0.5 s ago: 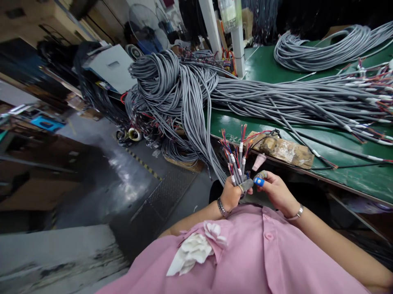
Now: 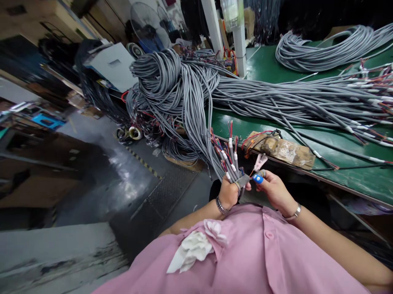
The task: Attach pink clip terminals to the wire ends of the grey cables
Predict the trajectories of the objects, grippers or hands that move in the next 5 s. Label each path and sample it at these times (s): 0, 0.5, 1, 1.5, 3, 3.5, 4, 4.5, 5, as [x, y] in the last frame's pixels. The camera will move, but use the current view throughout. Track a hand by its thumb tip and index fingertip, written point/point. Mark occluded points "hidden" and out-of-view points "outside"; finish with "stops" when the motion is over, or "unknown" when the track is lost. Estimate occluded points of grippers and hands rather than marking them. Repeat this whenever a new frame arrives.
bundle of grey cables: [230, 165] [230, 166] [239, 170] [226, 166] [240, 161] [239, 159] [237, 159] [240, 159] [234, 163]
left hand: [248, 177]/[247, 182] [247, 179]/[247, 184] [252, 188]/[249, 191] [243, 178]/[244, 184] [254, 177]/[249, 183] [253, 178]/[247, 181] [252, 177]/[246, 181] [254, 177]/[249, 182] [250, 180]/[247, 185]
right hand: [255, 178]/[258, 181] [251, 180]/[253, 183] [252, 182]/[253, 186] [250, 183]/[252, 184] [269, 154]/[257, 162] [270, 154]/[260, 162] [265, 158]/[257, 166] [264, 158]/[258, 161] [268, 156]/[258, 162]

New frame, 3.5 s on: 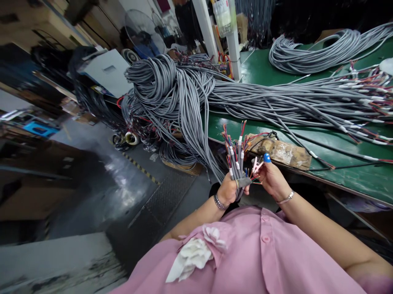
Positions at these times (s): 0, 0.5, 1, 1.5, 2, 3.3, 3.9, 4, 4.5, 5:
bundle of grey cables: [236, 163] [234, 162] [237, 162] [231, 166] [229, 167] [233, 172] stops
left hand: [251, 181]/[245, 184] [249, 180]/[244, 184] [252, 180]/[247, 185] [248, 183]/[245, 188] [248, 180]/[247, 186] [251, 185]/[249, 193] stops
right hand: [267, 156]/[257, 164] [261, 161]/[255, 168] [261, 160]/[255, 164] [265, 159]/[255, 165] [263, 161]/[256, 168] [252, 181]/[253, 183] [249, 184]/[249, 185] stops

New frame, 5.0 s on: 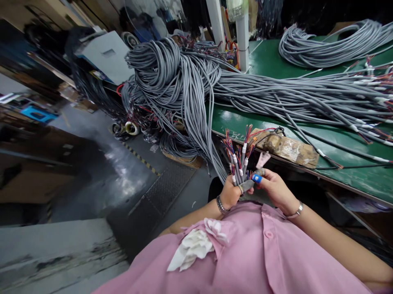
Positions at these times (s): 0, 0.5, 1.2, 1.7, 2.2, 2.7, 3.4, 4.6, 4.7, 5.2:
left hand: [253, 183]/[252, 188] [250, 178]/[248, 184] [257, 174]/[255, 181] [256, 176]/[255, 183] [255, 177]/[253, 184] [255, 179]/[253, 187] [254, 181]/[252, 189] [253, 179]/[253, 185] stops
right hand: [253, 177]/[255, 180] [260, 174]/[260, 178] [271, 155]/[259, 162] [274, 154]/[261, 160] [263, 167]/[258, 171] [259, 175]/[262, 176] [256, 178]/[258, 181] [257, 179]/[257, 179] [257, 179]/[257, 178] [265, 176]/[261, 176]

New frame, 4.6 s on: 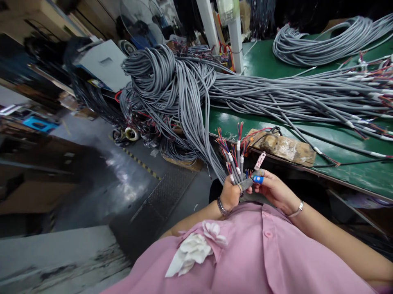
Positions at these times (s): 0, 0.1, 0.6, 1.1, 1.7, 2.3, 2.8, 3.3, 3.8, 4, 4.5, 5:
right hand: [255, 179]/[255, 179] [255, 179]/[255, 179] [262, 176]/[259, 176] [256, 179]/[256, 177] [264, 174]/[259, 176] [256, 178]/[257, 181] [252, 178]/[251, 180] [257, 175]/[258, 179] [265, 157]/[262, 165] [269, 154]/[258, 164] [267, 153]/[259, 158] [269, 153]/[259, 159]

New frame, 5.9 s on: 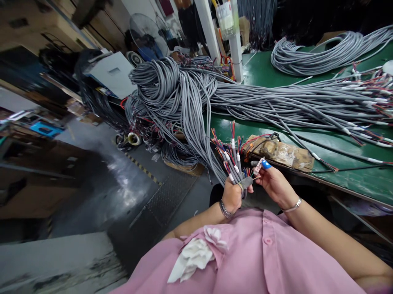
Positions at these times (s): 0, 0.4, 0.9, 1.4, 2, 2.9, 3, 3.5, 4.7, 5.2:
bundle of grey cables: [232, 166] [233, 165] [235, 167] [228, 172] [230, 173] [232, 173] [238, 174] [234, 172] [231, 167] [236, 167]
left hand: [251, 177]/[249, 185] [252, 178]/[250, 186] [254, 179]/[251, 187] [246, 183]/[245, 188] [248, 187]/[247, 191] [249, 187]/[248, 194] [252, 191]/[250, 197] [248, 184]/[248, 191] [249, 182]/[248, 187] [253, 179]/[252, 187]
right hand: [263, 162]/[257, 168] [265, 162]/[258, 164] [265, 161]/[258, 164] [264, 170]/[256, 174] [249, 181]/[248, 184] [251, 185]/[250, 186] [250, 185]/[250, 188] [253, 186]/[254, 186] [269, 165]/[260, 173] [265, 161]/[259, 167]

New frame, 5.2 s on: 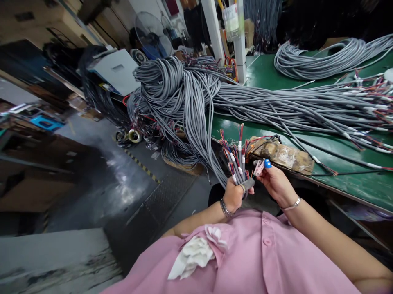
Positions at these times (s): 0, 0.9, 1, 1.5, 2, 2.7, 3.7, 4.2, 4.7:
bundle of grey cables: [237, 167] [239, 165] [239, 165] [241, 165] [240, 168] [243, 177] [205, 174] [199, 175] [206, 173]
single grey cable: hidden hidden hidden hidden hidden hidden [253, 203] [252, 200] [228, 186]
left hand: [253, 180]/[252, 187] [254, 181]/[250, 184] [254, 181]/[251, 184] [255, 181]/[252, 186] [253, 183]/[250, 188] [256, 196]/[253, 195] [220, 185]/[223, 186] [213, 187]/[217, 189] [212, 185]/[222, 182]
right hand: [266, 162]/[260, 168] [264, 165]/[259, 169] [263, 165]/[259, 170] [266, 161]/[258, 165] [273, 163]/[260, 167] [254, 194]/[257, 194] [263, 201]/[258, 196] [262, 200]/[259, 194] [235, 193]/[235, 188]

